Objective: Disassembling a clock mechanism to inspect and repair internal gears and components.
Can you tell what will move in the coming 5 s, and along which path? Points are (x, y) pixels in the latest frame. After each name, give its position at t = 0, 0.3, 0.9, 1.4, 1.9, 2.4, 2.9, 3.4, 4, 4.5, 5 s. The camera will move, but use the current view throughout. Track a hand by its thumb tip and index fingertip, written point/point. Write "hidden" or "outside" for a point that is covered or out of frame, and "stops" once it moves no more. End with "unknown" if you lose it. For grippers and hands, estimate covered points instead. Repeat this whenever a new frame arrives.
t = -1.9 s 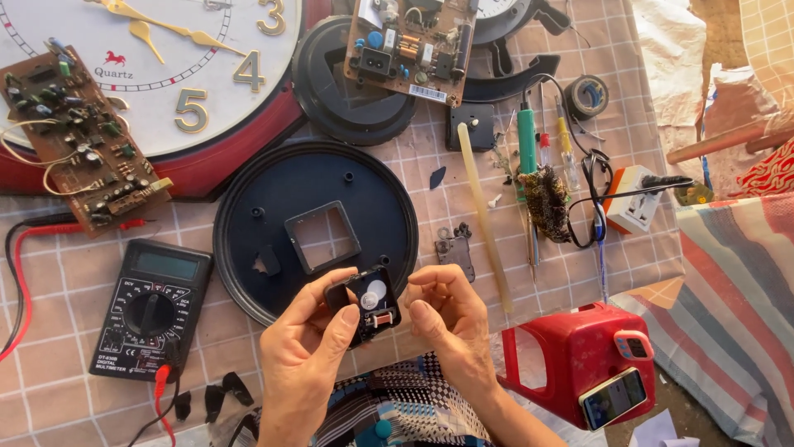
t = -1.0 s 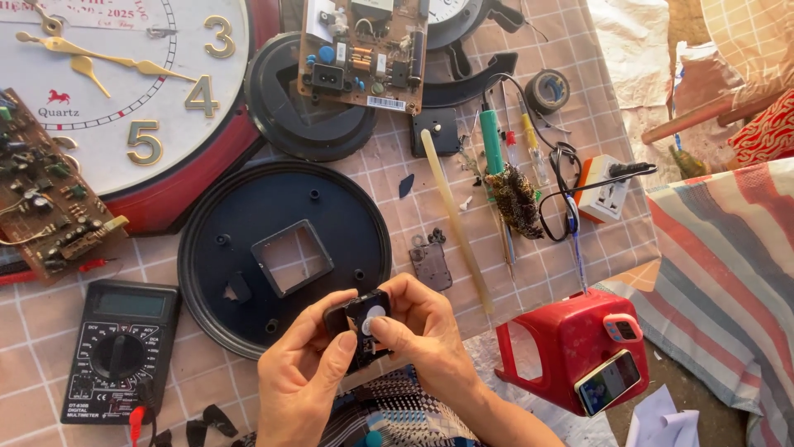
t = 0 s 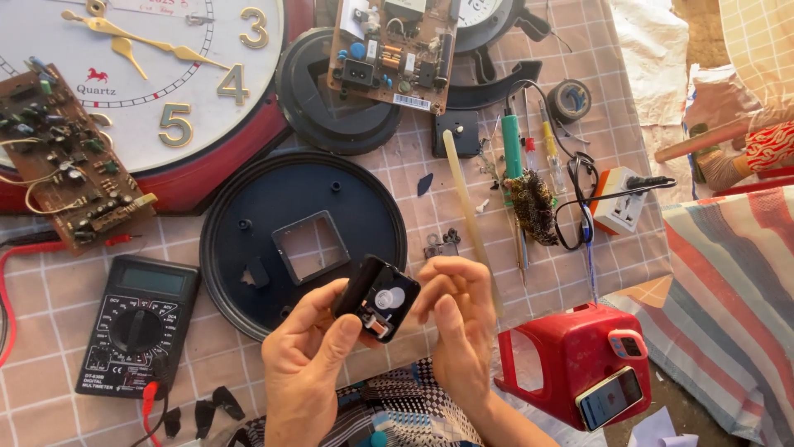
black clock movement housing with gears: (377, 299) (370, 301) (374, 306) (371, 311) (370, 313) (374, 313) (367, 289) (331, 184) (337, 196) (339, 197) (353, 200)
left hand: (356, 319)/(353, 282) (347, 312)/(358, 281) (354, 312)/(369, 282) (351, 311)/(371, 285) (349, 310)/(365, 282) (353, 309)/(367, 283) (341, 281)/(357, 259) (302, 170)/(322, 157) (302, 181)/(333, 174) (333, 201)/(334, 178) (348, 205)/(350, 189)
right hand: (442, 299)/(431, 273) (415, 322)/(402, 303) (394, 316)/(388, 303) (380, 319)/(376, 313) (388, 322)/(383, 310) (380, 342)/(371, 329) (406, 306)/(393, 282) (372, 187)/(360, 175) (370, 201)/(352, 188) (373, 206)/(355, 192) (362, 211)/(360, 157)

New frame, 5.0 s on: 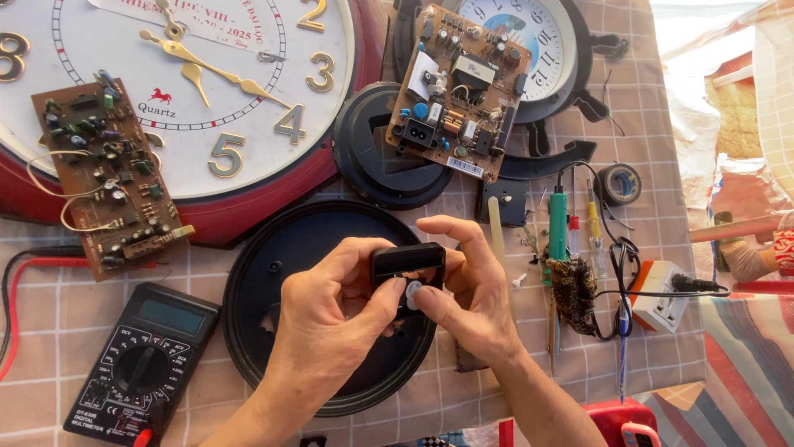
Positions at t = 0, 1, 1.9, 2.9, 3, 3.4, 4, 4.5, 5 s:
black clock movement housing with gears: (408, 276) (413, 278) (377, 264) (348, 323) (359, 329) (374, 345) (328, 333) (370, 352) (262, 342)
small clear plastic gear: (467, 310) (467, 310) (467, 310) (467, 310) (467, 310) (466, 320) (466, 338) (465, 358) (504, 320)
left hand: (402, 280)/(406, 262) (411, 286)/(416, 266) (373, 265)/(368, 238) (341, 327)/(333, 298) (354, 334)/(349, 302) (371, 352)/(369, 313) (319, 343)/(313, 299) (365, 361)/(360, 317) (246, 349)/(242, 308)
right hand: (420, 293)/(420, 228) (413, 291)/(417, 285) (529, 300)/(528, 289) (482, 350)/(492, 322) (480, 325)/(485, 313) (465, 319)/(471, 316) (492, 309)/(488, 305) (472, 357)/(478, 357) (515, 318)/(509, 319)

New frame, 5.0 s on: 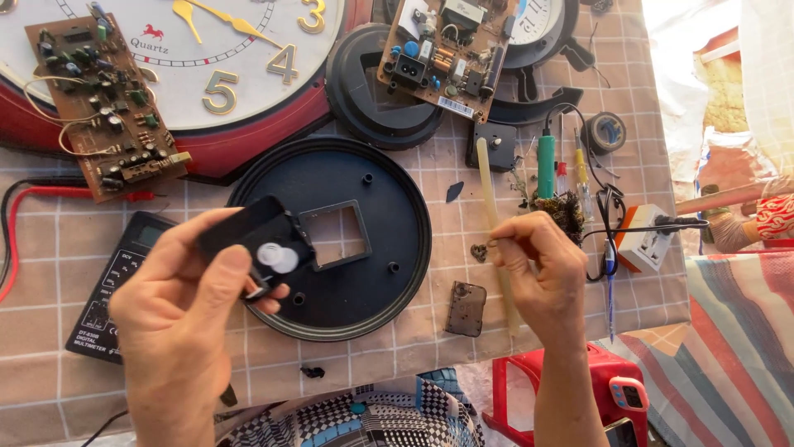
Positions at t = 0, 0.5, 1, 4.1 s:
black clock movement housing with gears: (258, 247) (361, 272) (373, 281) (337, 246)
small clear plastic gear: (491, 243) (434, 288) hidden (368, 256)
left hand: (243, 249)/(237, 216) (348, 274)/(351, 238) (365, 283)/(367, 249) (304, 237)/(316, 213)
right hand: (501, 237)/(495, 238) (442, 280)/(441, 279) (409, 285)/(410, 288) (544, 317)/(556, 286)

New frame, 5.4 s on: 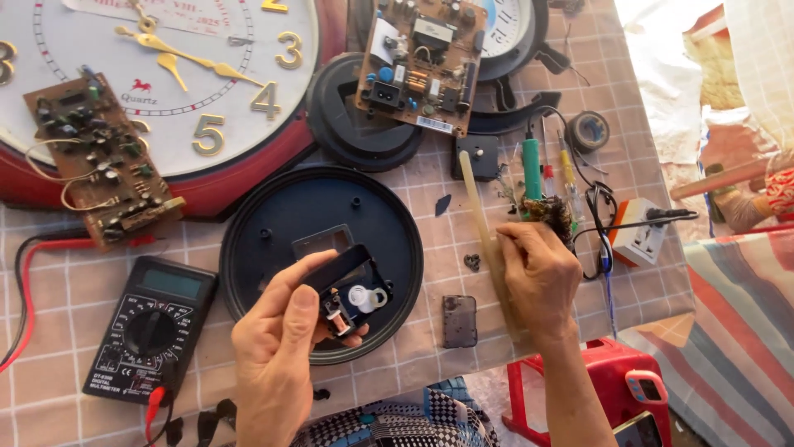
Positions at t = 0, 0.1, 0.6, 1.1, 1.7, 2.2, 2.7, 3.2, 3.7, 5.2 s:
black clock movement housing with gears: (347, 291) (347, 292) (362, 299) (368, 305) (373, 306) (367, 305) (360, 300) (339, 285) (330, 288) (349, 286)
smoky translucent plastic cover: (459, 320) (459, 320) (459, 320) (459, 320) (459, 320) (459, 320) (459, 320) (459, 320) (459, 320) (463, 295)
small clear plastic gear: (378, 297) (378, 297) (389, 305) (397, 314) (402, 314) (395, 308) (387, 302) (371, 288) (364, 289) (380, 288)
small white plastic shaft: hidden hidden (444, 293) (426, 317) (383, 325) (350, 329) (452, 262) hidden hidden hidden
coil soldering stand with brass wool: (550, 216) (550, 216) (550, 216) (550, 216) (550, 216) (550, 216) (550, 216) (550, 216) (578, 202) (559, 216)
left hand: (308, 289)/(331, 257) (310, 290)/(332, 258) (327, 302)/(346, 264) (334, 313)/(355, 270) (342, 316)/(363, 272) (341, 320)/(359, 272) (329, 307)/(350, 268) (304, 291)/(319, 257) (293, 292)/(310, 258) (311, 293)/(332, 256)
right hand: (502, 234)/(500, 226) (505, 236)/(505, 228) (464, 303)/(461, 292) (449, 322)/(450, 314) (410, 334)/(411, 326) (381, 338)/(381, 325) (471, 265)/(474, 267) (527, 239)/(530, 231) (538, 235)/(561, 200) (452, 324)/(463, 263)

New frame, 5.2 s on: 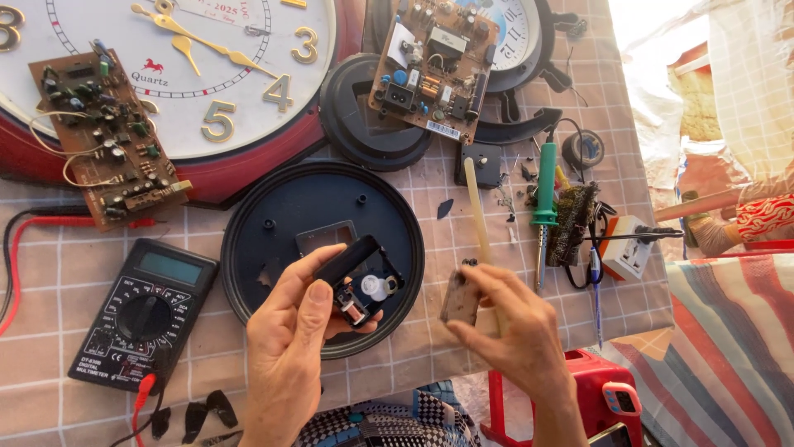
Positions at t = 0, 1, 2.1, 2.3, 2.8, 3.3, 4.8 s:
black clock movement housing with gears: (360, 281) (379, 294) (389, 293) (390, 295) (388, 295) (389, 291) (384, 275)
smoky translucent plastic cover: (460, 299) (404, 305) (410, 302) (409, 303) (404, 302) (404, 298) (396, 281)
left hand: (324, 286)/(342, 251) (334, 289)/(368, 271) (358, 302)/(381, 254) (358, 303)/(385, 257) (355, 300)/(380, 256) (354, 298)/(378, 254) (364, 288)/(373, 248)
right hand: (452, 326)/(466, 267) (392, 340)/(422, 269) (391, 336)/(427, 265) (386, 341)/(421, 264) (379, 340)/(414, 264) (380, 336)/(417, 260) (371, 309)/(405, 250)

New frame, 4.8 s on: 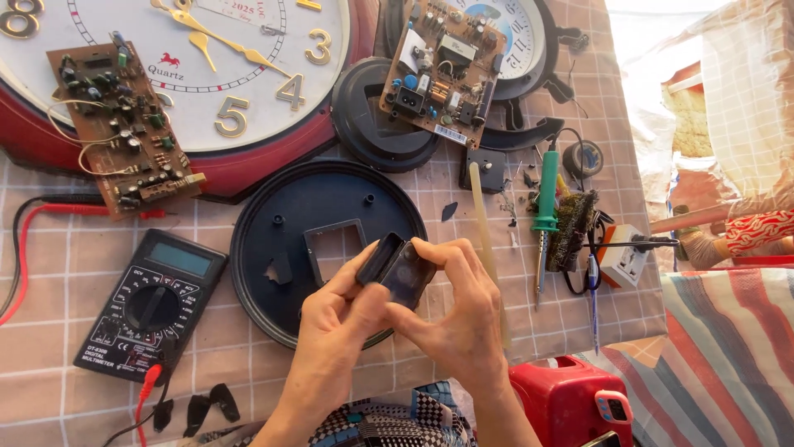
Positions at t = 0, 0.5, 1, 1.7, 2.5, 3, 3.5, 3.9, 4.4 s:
black clock movement housing with gears: (393, 269) (399, 280) (426, 311) (453, 317) (447, 312) (436, 299) (454, 350) stops
smoky translucent plastic cover: (406, 276) (409, 287) (429, 329) (461, 330) (448, 328) (436, 313) hidden hidden hidden
left hand: (374, 281)/(382, 244) (387, 282)/(400, 252) (417, 324)/(420, 308) (446, 364)/(444, 325) (431, 339)/(420, 301) (416, 308)/(413, 288) (431, 362)/(423, 330) (438, 366)/(440, 361) (421, 346)/(431, 345)
right hand: (380, 302)/(415, 245) (444, 270)/(414, 274) (454, 319)/(443, 316) (488, 314)/(459, 311) (475, 316)/(464, 317) (456, 308)/(453, 301) (459, 350)/(487, 329) (456, 354)/(498, 333) (449, 353)/(502, 333)

